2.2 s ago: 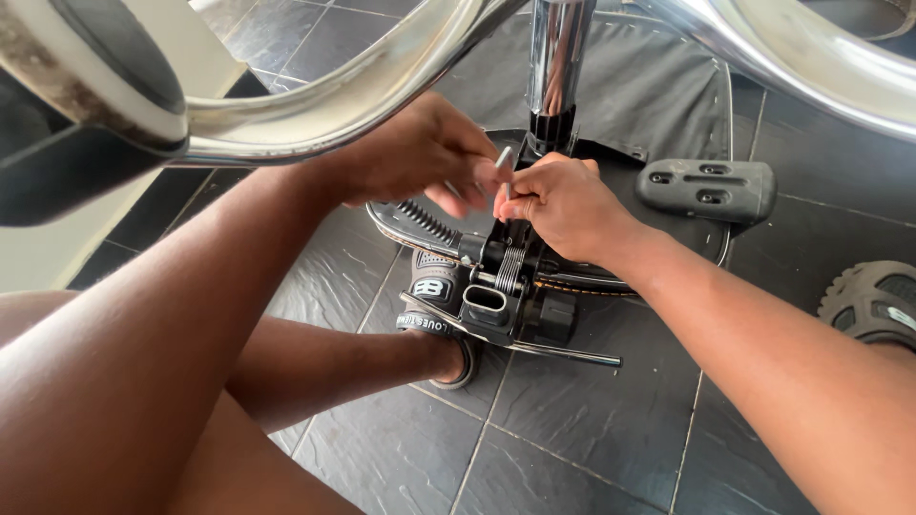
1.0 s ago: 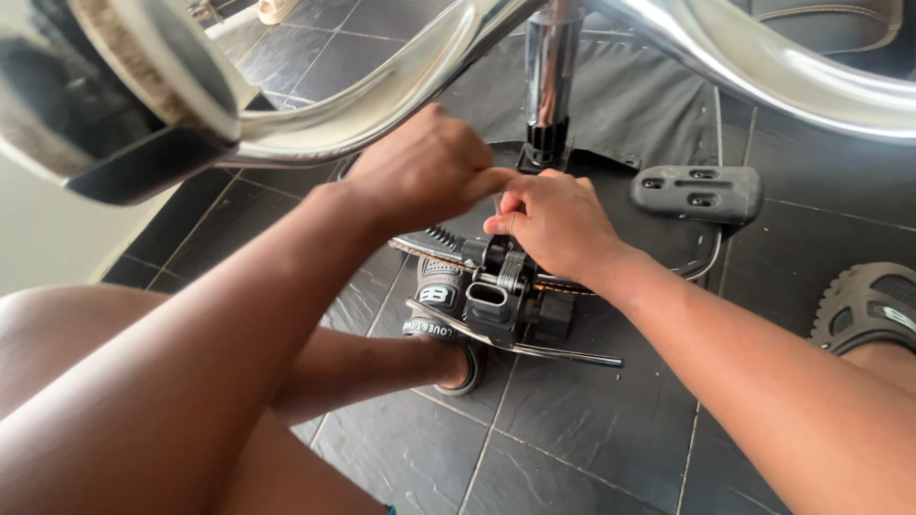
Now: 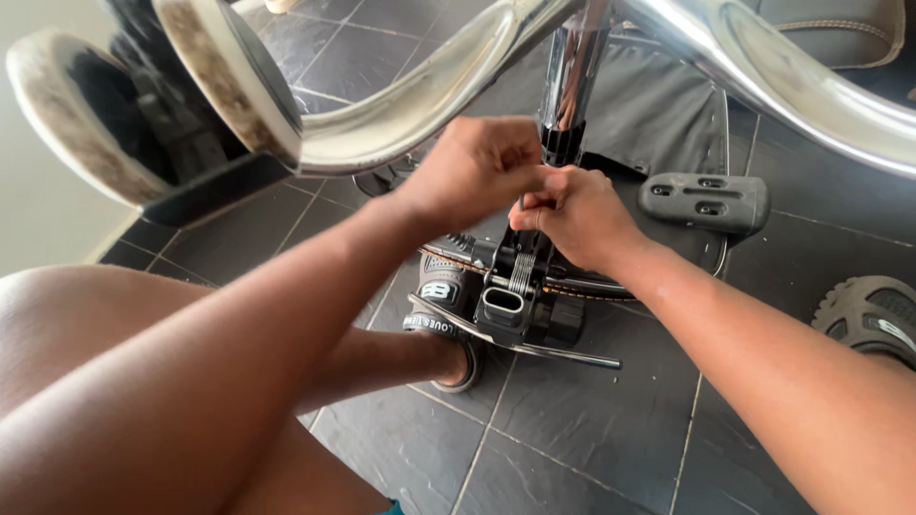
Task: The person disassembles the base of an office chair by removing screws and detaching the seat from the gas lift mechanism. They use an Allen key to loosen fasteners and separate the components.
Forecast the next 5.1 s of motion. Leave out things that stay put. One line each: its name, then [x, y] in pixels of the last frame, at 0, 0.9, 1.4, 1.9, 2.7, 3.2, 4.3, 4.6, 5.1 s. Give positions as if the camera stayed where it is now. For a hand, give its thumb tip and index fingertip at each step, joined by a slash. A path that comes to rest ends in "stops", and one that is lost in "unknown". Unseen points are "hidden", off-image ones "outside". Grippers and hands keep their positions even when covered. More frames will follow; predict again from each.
silver Allen key: [522, 197] [511, 191] [521, 198] [522, 200] [516, 190] [505, 202] [506, 200] [501, 202] [505, 208]
left hand: [550, 186]/[513, 177] [528, 166]/[512, 155] [521, 178]/[515, 179] [527, 197]/[534, 189] [519, 148]/[508, 161] [517, 152]/[479, 175] [522, 217]/[515, 198] [514, 177]/[510, 193] [520, 178]/[534, 185]
right hand: [517, 219]/[519, 211] [514, 209]/[513, 218] [528, 204]/[520, 212] [516, 209]/[512, 209] [514, 206]/[509, 204] [532, 158]/[533, 160] [511, 212]/[520, 202] [553, 185]/[575, 190] [551, 248]/[544, 243]

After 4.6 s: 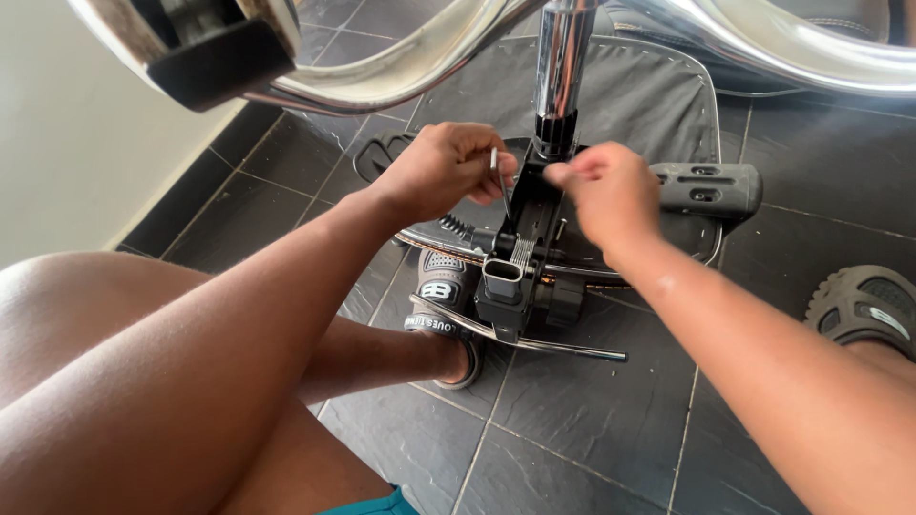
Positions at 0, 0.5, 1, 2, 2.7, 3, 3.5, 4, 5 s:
left hand: [513, 158]/[509, 176] [518, 159]/[532, 167] [487, 159]/[516, 175] [488, 151]/[498, 161] [508, 149]/[493, 146] [511, 169]/[494, 173] [505, 139]/[504, 151] [513, 140]/[481, 150] [505, 145]/[500, 169]
right hand: [551, 171]/[572, 176] [550, 231]/[543, 228] [552, 258]/[538, 212] [558, 217]/[543, 233] [548, 236]/[556, 213] [544, 240]/[549, 220] [542, 233]/[554, 234] [539, 234]/[558, 233] [537, 240]/[554, 236]

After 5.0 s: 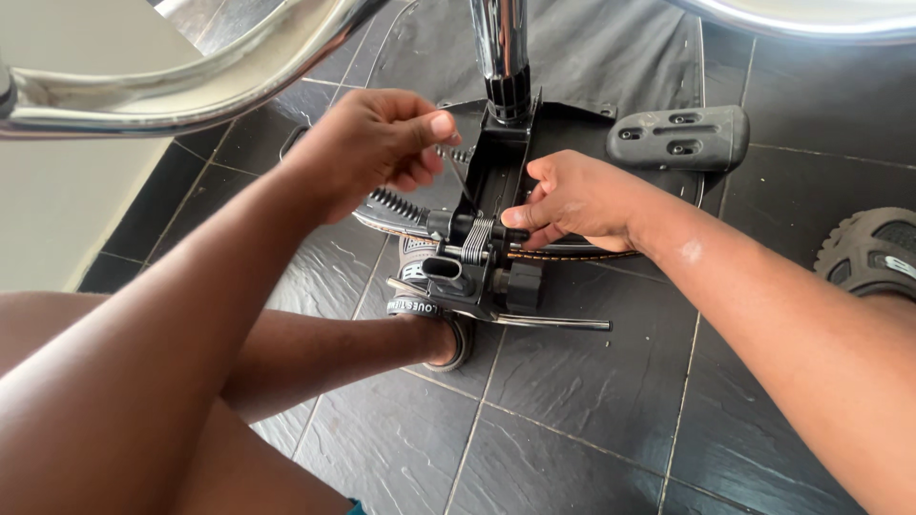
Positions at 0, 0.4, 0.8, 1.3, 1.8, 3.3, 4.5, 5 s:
left hand: [450, 115]/[452, 143] [473, 102]/[452, 141] [473, 92]/[456, 133] [471, 95]/[456, 137] [468, 95]/[457, 139] [442, 117]/[456, 149] [432, 112]/[460, 96] [435, 122]/[446, 93]
right hand: [506, 217]/[526, 210] [506, 215]/[528, 207] [515, 205]/[522, 204] [661, 190]/[710, 218] [686, 172]/[648, 194] [704, 160]/[660, 214] [717, 179]/[657, 194] [705, 183]/[654, 191]

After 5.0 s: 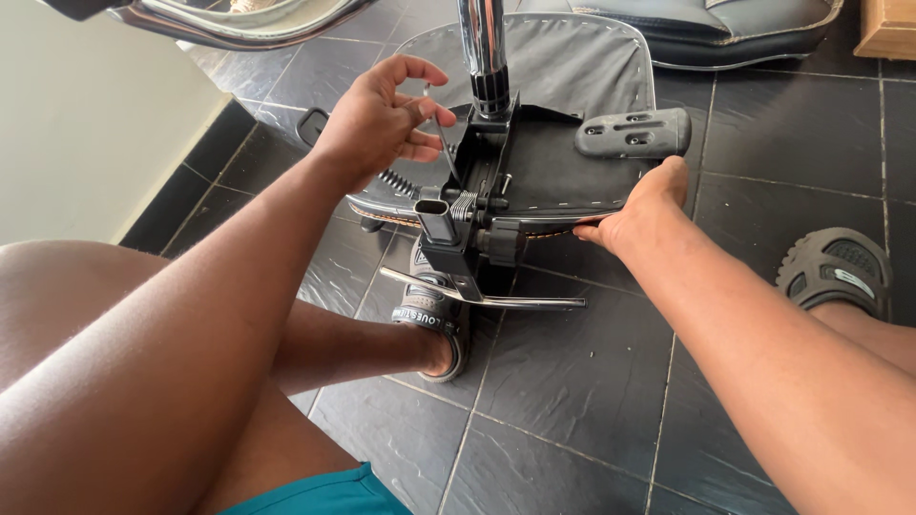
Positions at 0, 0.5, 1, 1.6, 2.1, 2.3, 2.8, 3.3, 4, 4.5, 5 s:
silver Allen key: [441, 136] [444, 140] [445, 152] [436, 145] [436, 157] [430, 144] [434, 138] [441, 142] [437, 130] [447, 157] [432, 143]
left hand: [431, 103]/[440, 81] [437, 99]/[407, 94] [425, 79]/[442, 116] [453, 71]/[428, 80] [419, 66]/[412, 107] [397, 93]/[411, 111] [416, 97]/[376, 144] [449, 112]/[445, 89] [425, 88]/[436, 80] [431, 80]/[442, 102] [400, 96]/[413, 101]
right hand: [663, 162]/[624, 179] [663, 166]/[630, 188] [662, 172]/[625, 190] [645, 169]/[601, 199] [635, 186]/[609, 205] stops

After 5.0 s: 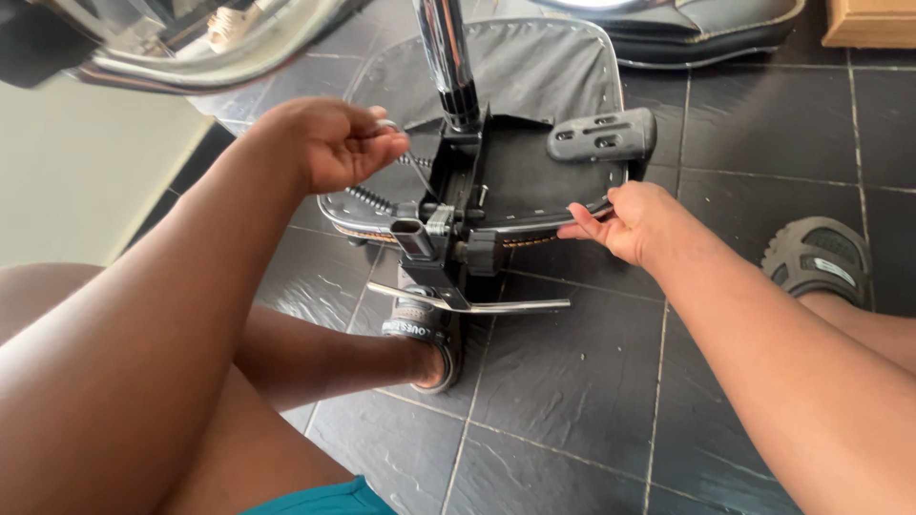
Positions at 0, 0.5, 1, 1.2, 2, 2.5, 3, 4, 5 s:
silver Allen key: [412, 162] [420, 158] [410, 167] [425, 159] [401, 138] [426, 146] [426, 149] [421, 158] [413, 165]
left hand: [378, 118]/[391, 123] [414, 116]/[416, 115] [381, 140]/[384, 140] [416, 170]/[397, 172] [381, 94]/[350, 109] [414, 104]/[393, 88] [426, 125]/[415, 109] [408, 126]/[398, 117] [405, 138]/[388, 130]

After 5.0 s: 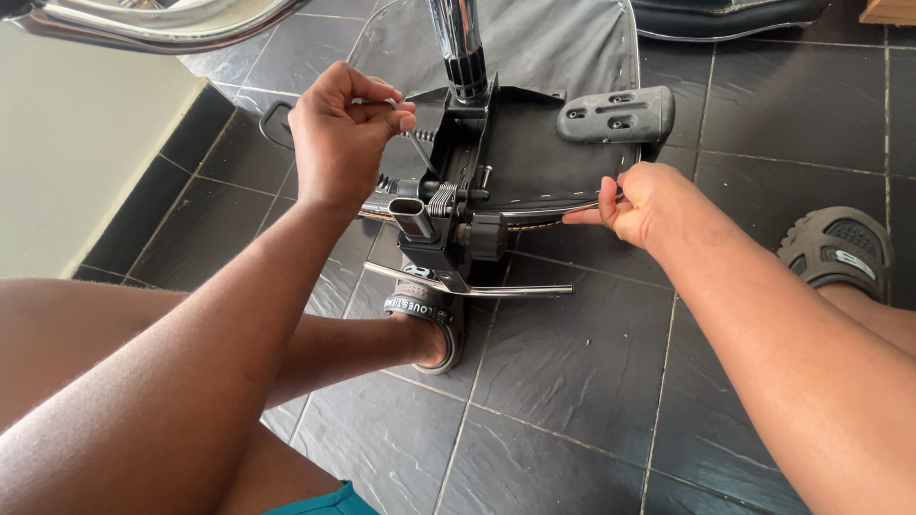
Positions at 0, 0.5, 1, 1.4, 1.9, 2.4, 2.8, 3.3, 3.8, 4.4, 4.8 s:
left hand: [405, 110]/[386, 102] [417, 91]/[395, 112] [390, 88]/[418, 102] [387, 87]/[411, 110] [398, 91]/[413, 103] [391, 78]/[405, 96] [398, 73]/[400, 88] [419, 86]/[405, 102] [376, 81]/[366, 80] [398, 80]/[364, 112] [409, 56]/[429, 97]
right hand: [625, 180]/[600, 201] [625, 188]/[605, 203] [621, 183]/[600, 195] [619, 161]/[607, 194] [625, 161]/[589, 194] [633, 162]/[583, 173] [637, 149]/[579, 158] [641, 148]/[583, 156] [637, 147]/[586, 160] [632, 148]/[587, 168] [628, 151]/[584, 166]

